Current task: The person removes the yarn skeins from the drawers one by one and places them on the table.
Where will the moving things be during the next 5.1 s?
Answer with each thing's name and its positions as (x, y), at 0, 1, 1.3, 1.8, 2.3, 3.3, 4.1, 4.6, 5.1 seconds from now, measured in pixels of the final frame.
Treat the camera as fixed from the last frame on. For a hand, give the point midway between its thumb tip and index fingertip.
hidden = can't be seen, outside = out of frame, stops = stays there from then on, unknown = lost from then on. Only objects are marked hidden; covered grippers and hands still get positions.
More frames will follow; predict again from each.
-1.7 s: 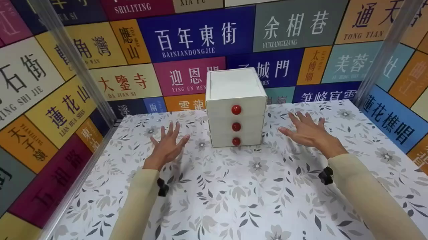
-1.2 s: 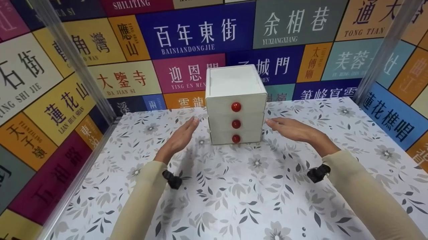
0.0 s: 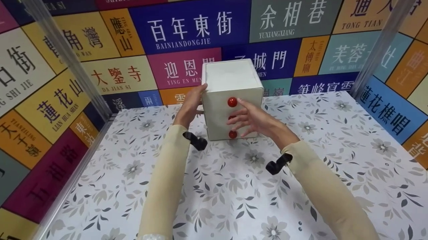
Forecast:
white top drawer with red knob: (232, 101) (233, 100) (233, 101) (234, 105) (235, 110) (236, 117) (239, 121) (238, 124) (239, 126)
right hand: (238, 105) (233, 101) (235, 101) (237, 107) (237, 116) (238, 134) (241, 143) (240, 149) (240, 152)

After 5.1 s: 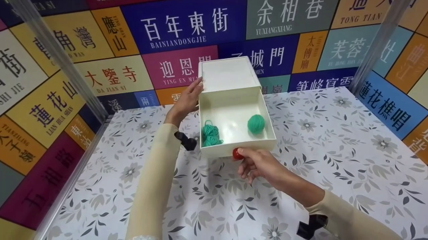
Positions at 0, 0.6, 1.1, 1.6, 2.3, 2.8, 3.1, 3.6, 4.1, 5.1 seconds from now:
round green yarn ball: (256, 124) (256, 124) (256, 124) (257, 130) (258, 136) (254, 126) (257, 114) (289, 102) (305, 117) (310, 129)
right hand: (239, 153) (243, 161) (250, 144) (253, 132) (262, 135) (256, 127) (260, 113) (290, 100) (306, 112) (311, 116)

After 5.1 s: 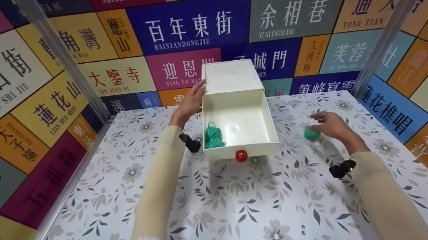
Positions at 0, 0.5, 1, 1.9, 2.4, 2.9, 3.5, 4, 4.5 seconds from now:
twisted green yarn skein: (214, 137) (214, 137) (214, 137) (214, 137) (213, 138) (216, 138) (224, 128) (250, 102) (285, 92)
right hand: (313, 119) (294, 99) (258, 104) (225, 121) (217, 133) (224, 138) (233, 121) (259, 97) (294, 89)

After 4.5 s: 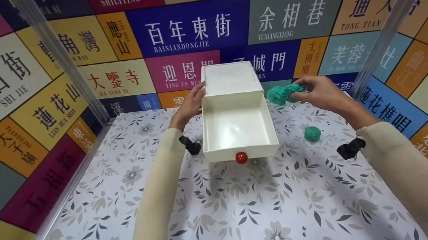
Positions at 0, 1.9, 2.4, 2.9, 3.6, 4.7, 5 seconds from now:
twisted green yarn skein: (284, 93) (337, 131) stops
right hand: (294, 91) (349, 114) (311, 106) (272, 146) (243, 163) (241, 153) (241, 145)

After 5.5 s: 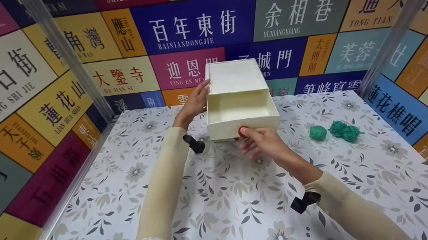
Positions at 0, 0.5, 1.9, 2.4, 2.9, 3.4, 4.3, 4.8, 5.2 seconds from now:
white top drawer with red knob: (242, 117) (240, 111) (238, 102) stops
white middle drawer with red knob: hidden (232, 122) (232, 122) (232, 122) (232, 122) (235, 121) (236, 127) (237, 131) (240, 134)
right hand: (245, 132) (240, 119) (237, 105) (245, 114) (243, 119) (238, 118) (241, 130) (241, 140) (242, 147)

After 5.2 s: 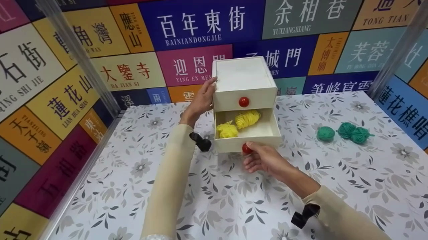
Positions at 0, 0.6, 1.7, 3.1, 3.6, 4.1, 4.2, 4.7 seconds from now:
white middle drawer with red knob: (247, 133) (247, 140) (247, 145) stops
long yellow yarn skein: (247, 119) (247, 119) (247, 119) (247, 119) (247, 119) (255, 157) (255, 157) (253, 154)
right hand: (248, 146) (248, 160) (249, 170) (254, 146) (254, 153) (255, 153) (254, 154) (253, 150)

